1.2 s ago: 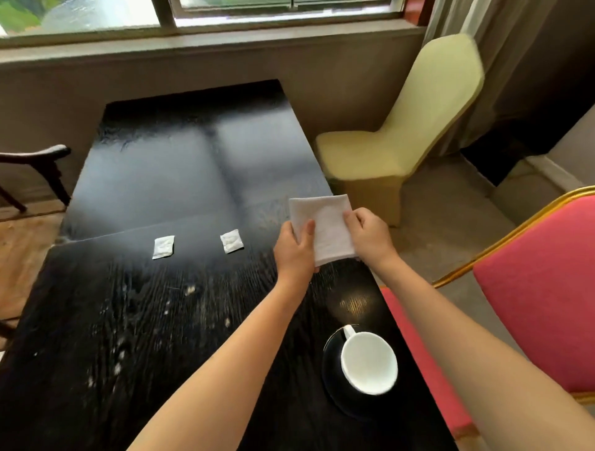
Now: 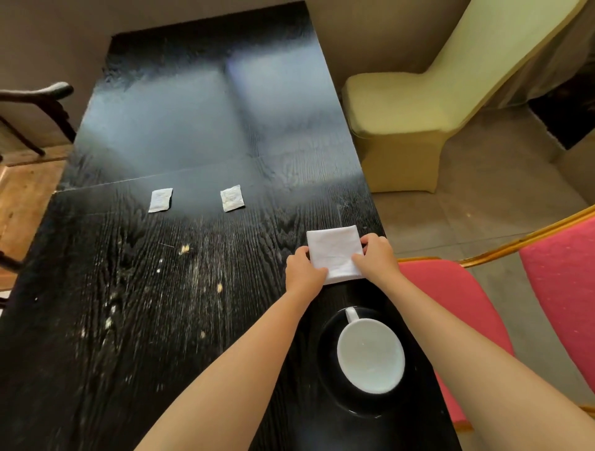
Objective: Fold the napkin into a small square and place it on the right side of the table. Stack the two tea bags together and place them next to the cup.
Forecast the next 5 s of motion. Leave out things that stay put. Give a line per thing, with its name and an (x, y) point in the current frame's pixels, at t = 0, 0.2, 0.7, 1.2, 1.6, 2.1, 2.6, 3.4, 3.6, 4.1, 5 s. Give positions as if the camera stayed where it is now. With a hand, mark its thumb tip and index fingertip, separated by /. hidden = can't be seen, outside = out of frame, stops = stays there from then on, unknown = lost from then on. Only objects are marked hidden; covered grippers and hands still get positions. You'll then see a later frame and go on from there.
small tea bag: (232, 198) (232, 198) (232, 198) (232, 198) (211, 211) (144, 232) (118, 244) (142, 250) (150, 255) (194, 285) hidden
small tea bag: (161, 200) (161, 200) (161, 200) (161, 200) (161, 200) (161, 200) (161, 200) (150, 234) (162, 248) (197, 284) outside
left hand: (322, 267)/(308, 248) (304, 259)/(292, 241) (192, 227)/(181, 208) (179, 249)/(171, 228) (177, 247)/(168, 227) (130, 229)/(134, 223) (102, 243)/(104, 239) (131, 258)/(129, 248) (145, 257)/(151, 243) (183, 288)/(182, 277) outside
right hand: (358, 255)/(360, 244) (350, 241)/(352, 225) (234, 219)/(241, 198) (235, 210)/(227, 204) (207, 209)/(206, 205) (134, 223)/(136, 225) (157, 208)/(159, 187) (151, 233)/(146, 228) (163, 242)/(160, 241) (200, 279)/(210, 272) outside/(388, 438)

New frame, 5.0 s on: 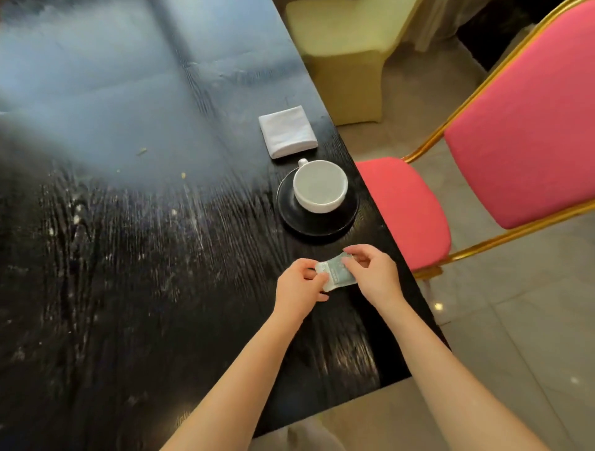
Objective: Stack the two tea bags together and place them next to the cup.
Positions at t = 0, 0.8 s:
left hand: (324, 271)/(321, 264) (342, 283)/(330, 254)
right hand: (347, 258)/(343, 249) (349, 280)/(340, 240)

